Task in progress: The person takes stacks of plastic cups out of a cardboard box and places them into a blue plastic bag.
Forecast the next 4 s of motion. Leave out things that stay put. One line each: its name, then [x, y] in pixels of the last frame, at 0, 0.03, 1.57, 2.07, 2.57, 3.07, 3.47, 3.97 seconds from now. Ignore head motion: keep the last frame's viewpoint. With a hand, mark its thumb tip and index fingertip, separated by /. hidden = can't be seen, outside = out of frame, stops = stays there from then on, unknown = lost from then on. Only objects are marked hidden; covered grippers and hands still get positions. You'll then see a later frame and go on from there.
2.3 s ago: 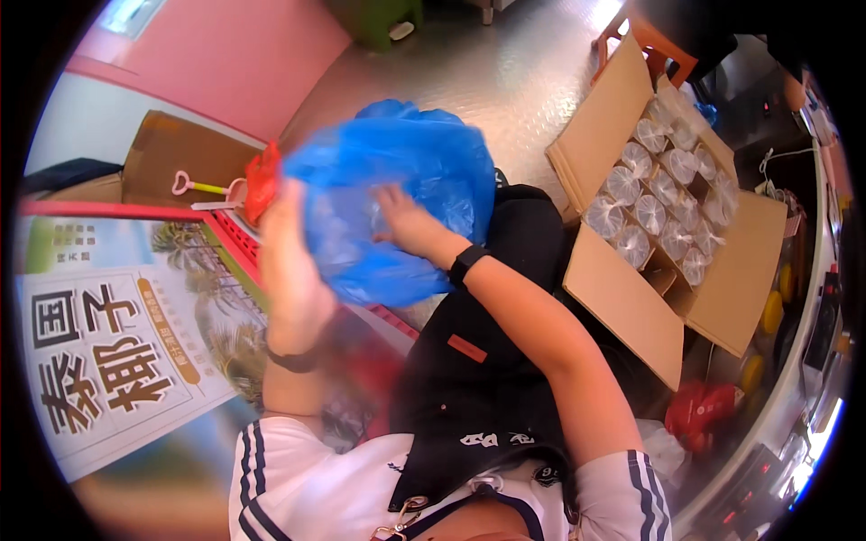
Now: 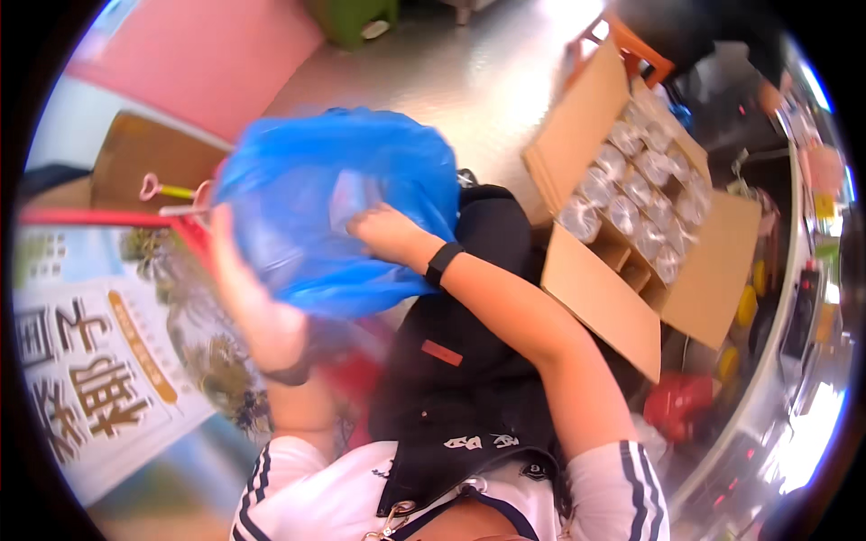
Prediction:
blue plastic bag: [338, 210] [335, 208] [339, 216] [322, 204] [351, 210] [344, 200] [333, 218] [320, 223]
sleeved stack of clear plastic cups: [579, 220] [579, 220] [617, 357] [339, 188] hidden hidden hidden hidden
sleeved stack of clear plastic cups: [597, 187] [597, 187] [597, 187] [597, 187] [589, 177] [611, 179] [703, 252] [478, 84]
left hand: [236, 211]/[256, 186] [218, 215]/[239, 189] [243, 196]/[266, 180] [184, 229]/[203, 197] [203, 244]/[216, 215] [217, 208]/[240, 186] [246, 207]/[273, 186] [267, 222]/[291, 202]

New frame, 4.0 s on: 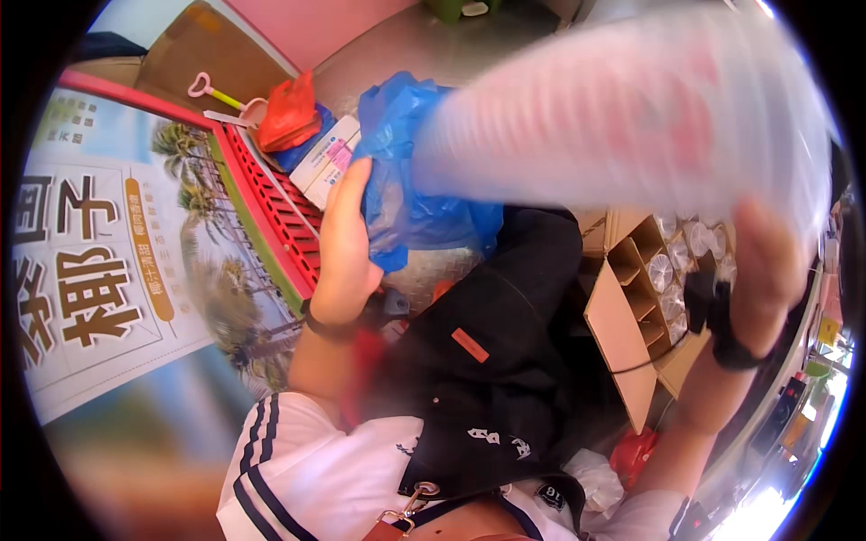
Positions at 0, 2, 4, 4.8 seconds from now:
blue plastic bag: [413, 183] [407, 166] [408, 178] [410, 163]
left hand: [359, 161]/[386, 150] [316, 128]/[355, 116] [294, 141]/[332, 127] [281, 197]/[243, 157]
right hand: [738, 184]/[761, 94] [785, 331]/[824, 196] unknown

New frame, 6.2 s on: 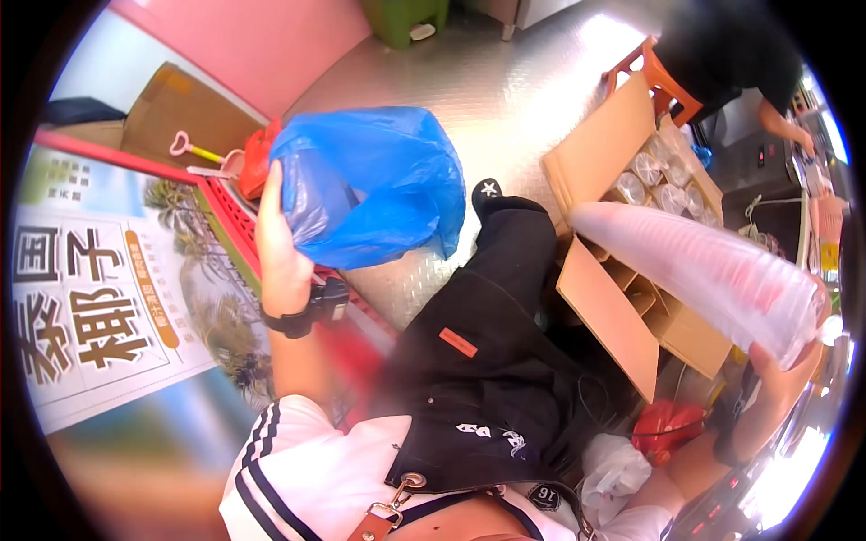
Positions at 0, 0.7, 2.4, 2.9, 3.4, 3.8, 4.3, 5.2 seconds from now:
blue plastic bag: [368, 185] [364, 178] [391, 171] [383, 189] [373, 196] [363, 209] [343, 178] [374, 183]
sleeved stack of clear plastic cups: [704, 270] [370, 166] hidden hidden hidden hidden hidden hidden
sleeved stack of clear plastic cups: [665, 198] [665, 198] [660, 216] [415, 116] [356, 156] [393, 142] hidden hidden
left hand: [275, 163]/[299, 151] [301, 198]/[260, 154] [277, 147]/[304, 140] [269, 161]/[296, 148] [242, 172]/[265, 156] [249, 183]/[262, 168] [251, 131]/[254, 119] [299, 160]/[296, 128]
right hand: [764, 342]/[806, 273] [362, 235]/[362, 207] unknown

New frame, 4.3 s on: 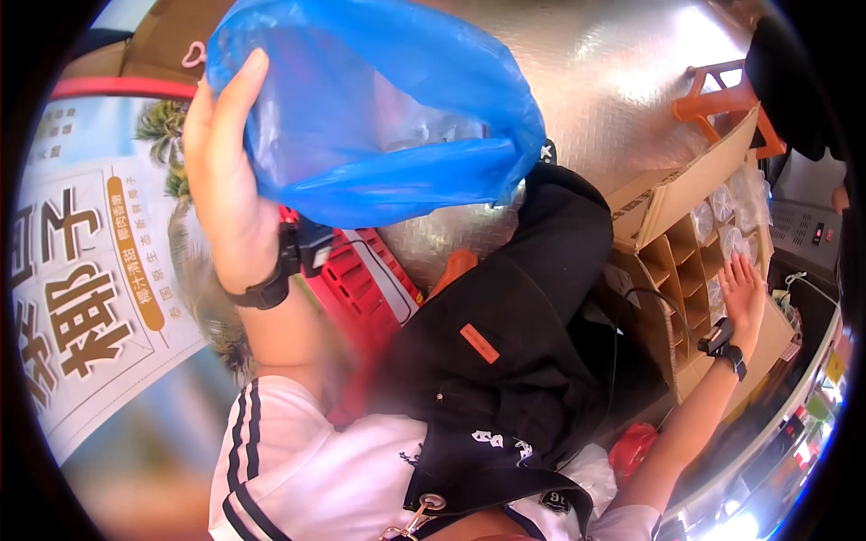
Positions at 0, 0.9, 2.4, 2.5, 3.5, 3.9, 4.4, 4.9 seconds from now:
blue plastic bag: [379, 111] [415, 121] [442, 130] [442, 130] [442, 130] [448, 132] [428, 125] [385, 112]
sleeved stack of clear plastic cups: [703, 220] [703, 220] [685, 200] [691, 200] [766, 367] [699, 454] [423, 117] [413, 132]
left hand: [240, 69]/[252, 47] [318, 112]/[316, 64] [581, 344]/[609, 329] [592, 351]/[620, 333] [585, 356]/[646, 327] [431, 131]/[428, 126] [310, 77]/[350, 71] [237, 62]/[225, 50]
right hand: [749, 262]/[739, 250] [539, 399]/[523, 387] [688, 207]/[710, 209] [689, 209]/[714, 210] [770, 408]/[812, 392] outside/[793, 466] [399, 206]/[435, 154] [511, 276]/[528, 228]

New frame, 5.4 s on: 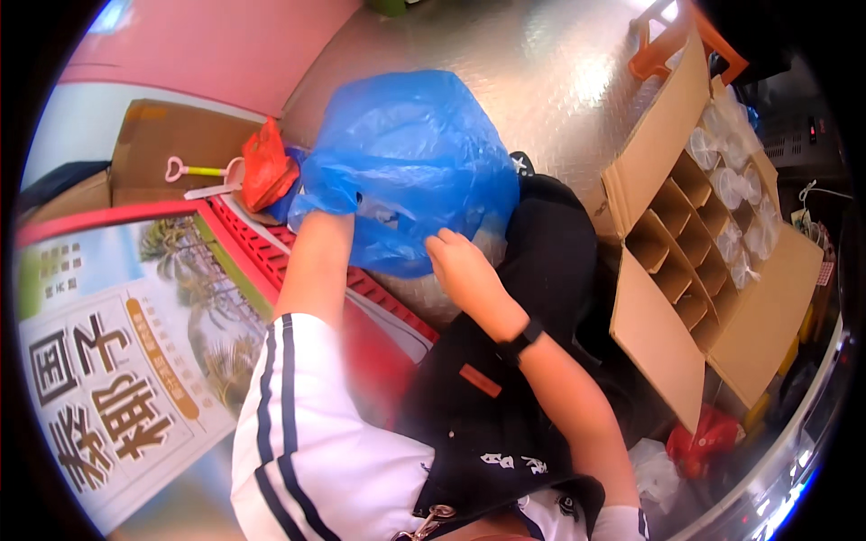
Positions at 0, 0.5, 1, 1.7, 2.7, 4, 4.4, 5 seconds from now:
blue plastic bag: [410, 169] [407, 174] [423, 152] [438, 132] [445, 140] [427, 155] [425, 149] [412, 144]
sleeved stack of clear plastic cups: [731, 243] [731, 243] [731, 243] [726, 236] [766, 256] [485, 84] [513, 109] [533, 122]
left hand: [346, 186]/[340, 183] [346, 188]/[338, 186] [457, 203]/[448, 192] [443, 107]/[453, 126] [409, 202]/[391, 184] [377, 166]/[388, 173] [370, 112]/[357, 116] [427, 192]/[439, 200]
right hand: [435, 254]/[435, 254] [435, 291]/[436, 280] [587, 379]/[593, 333] [717, 240]/[730, 236] [784, 261]/[809, 255] [573, 19]/[600, 1] [622, 111]/[661, 47] [620, 113]/[658, 68]

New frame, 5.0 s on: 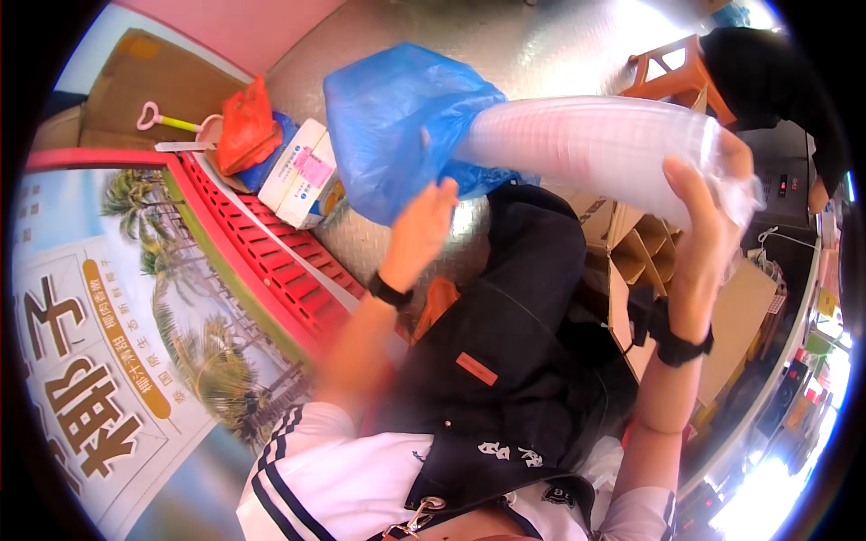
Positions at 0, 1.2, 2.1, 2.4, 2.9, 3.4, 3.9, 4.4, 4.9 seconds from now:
blue plastic bag: [406, 131] [445, 139] [435, 157] [417, 145] [444, 154] [414, 139] [439, 158] [411, 153] [418, 159]
sleeved stack of clear plastic cups: [702, 288] [702, 288] [702, 288] [702, 288] [702, 288] [702, 288] [705, 290] [679, 275] [681, 273]
left hand: [444, 183]/[446, 192] [407, 198]/[407, 183] [202, 167]/[256, 140] [199, 143]/[254, 120] [426, 225]/[434, 189] [423, 209]/[425, 199] [384, 225]/[381, 215] [323, 189]/[316, 172] [445, 251]/[451, 231]
right hand: [679, 164]/[701, 135] [446, 224]/[448, 205] [443, 223]/[481, 177] [428, 204]/[429, 188] [487, 127]/[483, 119] [526, 222]/[529, 189] [708, 300]/[707, 291] [676, 284]/[689, 277] [672, 274]/[693, 272]

